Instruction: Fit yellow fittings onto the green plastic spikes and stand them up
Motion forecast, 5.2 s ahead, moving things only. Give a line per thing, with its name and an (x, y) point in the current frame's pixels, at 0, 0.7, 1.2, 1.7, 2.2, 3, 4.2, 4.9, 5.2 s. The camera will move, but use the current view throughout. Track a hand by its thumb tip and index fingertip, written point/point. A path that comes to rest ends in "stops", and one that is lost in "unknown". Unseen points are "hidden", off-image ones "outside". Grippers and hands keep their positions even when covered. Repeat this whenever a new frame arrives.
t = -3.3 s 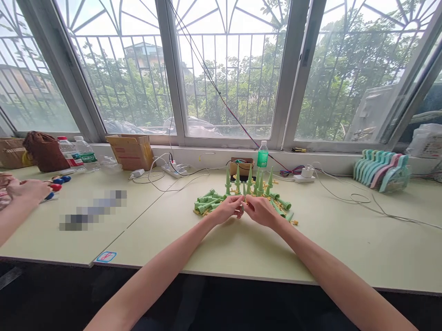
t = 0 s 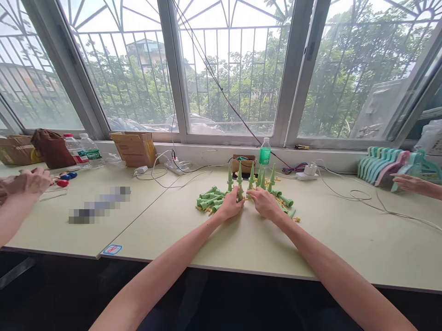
left hand: (244, 200)/(244, 194) (244, 192)/(243, 192) stops
right hand: (253, 197)/(246, 194) (252, 192)/(250, 190) (250, 192)/(249, 191) (250, 192)/(251, 194) (248, 195)/(249, 197) (248, 193)/(254, 203) (246, 198)/(248, 198) stops

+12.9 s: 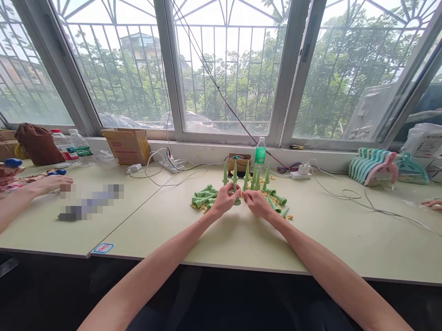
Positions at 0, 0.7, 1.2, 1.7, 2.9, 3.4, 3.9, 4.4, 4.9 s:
green plastic spike: (236, 196) (237, 195) (236, 193) (236, 195) (236, 194) (228, 184) (238, 168) (244, 166) (245, 171)
small yellow fitting: (242, 192) (243, 193) (240, 195) (239, 193) (240, 193) (233, 184) (243, 170) hidden hidden
left hand: (243, 189)/(240, 192) (242, 191)/(239, 192) (240, 200)/(240, 196) (238, 186)/(237, 188) (238, 185)/(236, 190) (235, 184)/(232, 186) (242, 169)/(241, 169) (247, 166)/(247, 164) (248, 177)/(247, 175)
right hand: (243, 193)/(249, 202) (245, 188)/(252, 201) (247, 187)/(251, 199) (247, 187)/(252, 196) (248, 188)/(253, 197) (236, 203)/(244, 209) (234, 207)/(244, 212) stops

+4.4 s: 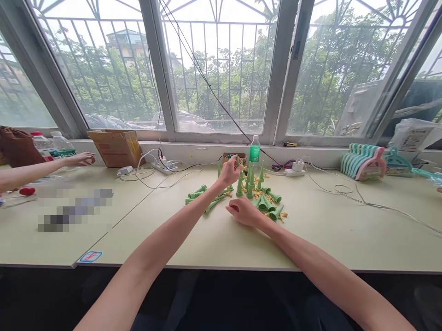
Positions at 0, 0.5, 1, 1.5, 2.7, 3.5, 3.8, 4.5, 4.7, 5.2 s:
left hand: (242, 166)/(242, 163) (243, 176)/(242, 175) (233, 172)/(232, 172) (225, 191)/(225, 191) (241, 201)/(241, 205) (242, 205)/(242, 210) stops
right hand: (229, 207)/(239, 212) (229, 207)/(239, 212) (229, 207)/(238, 214) (229, 208)/(237, 214) (260, 187)/(255, 185) (259, 193)/(255, 192) (257, 193)/(255, 193) (258, 194)/(252, 193) (258, 193)/(251, 192) (260, 195)/(252, 192)

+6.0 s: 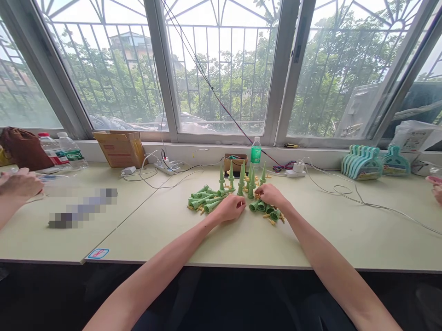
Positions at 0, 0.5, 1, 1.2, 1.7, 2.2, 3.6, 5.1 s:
green plastic spike: (253, 206) (253, 206) (253, 206) (252, 206) (252, 206) (250, 202) (243, 197) (242, 197)
small yellow fitting: hidden hidden hidden hidden (255, 190) (258, 187) (254, 201) (252, 200)
left hand: (245, 205)/(244, 210) (250, 201)/(246, 207) (257, 212)/(258, 202) (256, 213)/(257, 205) (252, 211)/(249, 209) (248, 214)/(246, 210) (244, 201)/(238, 203) (243, 200)/(240, 200)
right hand: (262, 197)/(254, 195) (262, 194)/(255, 194) (263, 193)/(256, 191) (261, 193)/(255, 193) (262, 193)/(255, 193) (261, 190)/(257, 189) (253, 201)/(256, 201) (252, 199)/(255, 201)

